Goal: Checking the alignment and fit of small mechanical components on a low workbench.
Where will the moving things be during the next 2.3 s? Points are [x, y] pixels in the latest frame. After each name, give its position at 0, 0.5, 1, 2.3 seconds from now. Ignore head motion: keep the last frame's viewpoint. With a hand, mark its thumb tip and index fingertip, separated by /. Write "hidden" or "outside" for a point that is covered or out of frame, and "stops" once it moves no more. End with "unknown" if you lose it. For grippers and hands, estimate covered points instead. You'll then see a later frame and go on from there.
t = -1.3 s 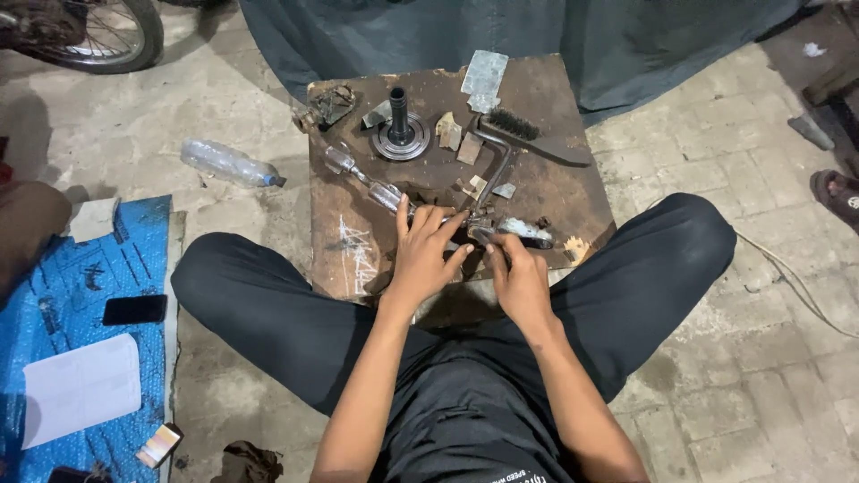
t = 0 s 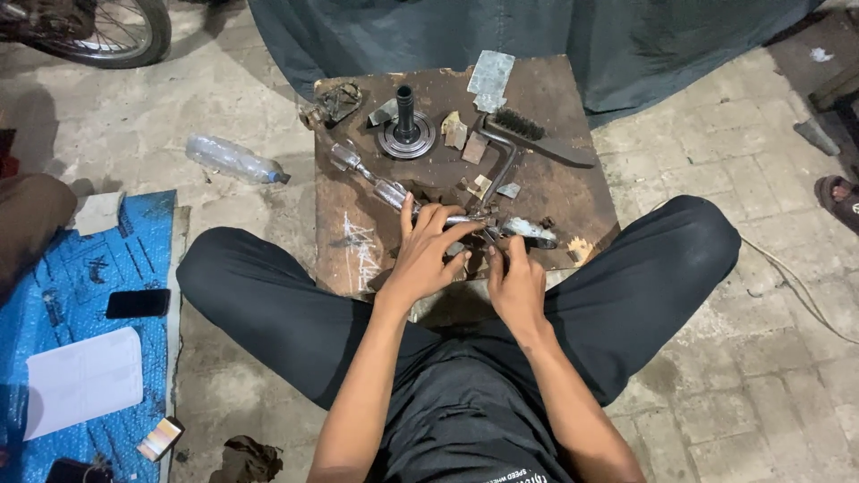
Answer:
left hand: [468, 253]/[477, 229] [470, 248]/[471, 209] [466, 239]/[463, 197] [470, 246]/[469, 214]

